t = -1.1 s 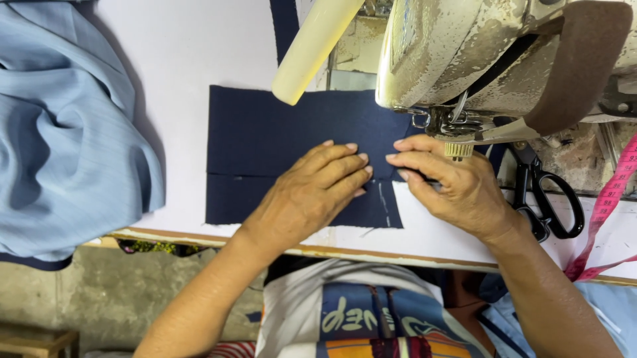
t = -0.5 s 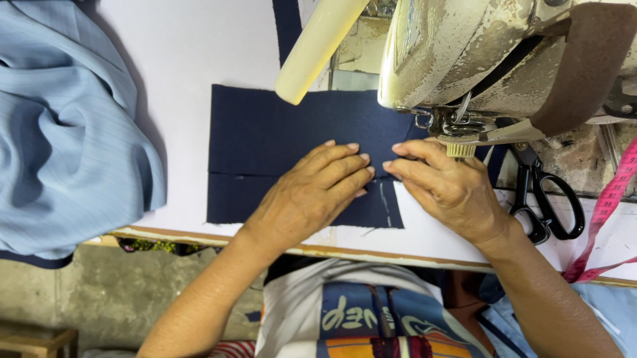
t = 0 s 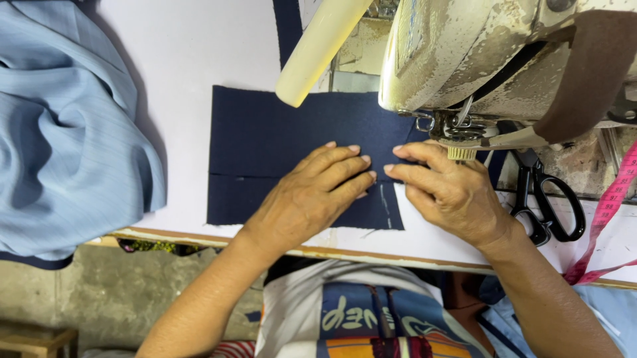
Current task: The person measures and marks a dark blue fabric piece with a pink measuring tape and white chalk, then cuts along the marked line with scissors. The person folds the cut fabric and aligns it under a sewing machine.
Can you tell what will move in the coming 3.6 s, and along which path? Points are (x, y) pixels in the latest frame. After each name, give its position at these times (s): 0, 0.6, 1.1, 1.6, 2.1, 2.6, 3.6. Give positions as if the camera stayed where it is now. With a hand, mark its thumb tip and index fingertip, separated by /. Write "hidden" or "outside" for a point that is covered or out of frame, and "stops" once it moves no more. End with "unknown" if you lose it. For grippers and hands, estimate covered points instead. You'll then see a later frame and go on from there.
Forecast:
dark blue fabric piece: (306, 158) (306, 161) (312, 163) (313, 178) stops
white chalk pencil: hidden hidden hidden hidden (533, 158) (470, 179) (430, 174)
left hand: (365, 191)/(375, 176) (387, 170)/(382, 159) (387, 173)/(389, 157) (386, 190)/(383, 177) (384, 188)/(385, 179) (382, 190)/(388, 185) (380, 185)/(401, 183)
right hand: (411, 172)/(389, 168) (411, 181)/(390, 175) (459, 165)/(446, 150) (601, 176)/(570, 178) (528, 167)/(532, 155) (463, 204)/(454, 163) (419, 179)/(420, 173)

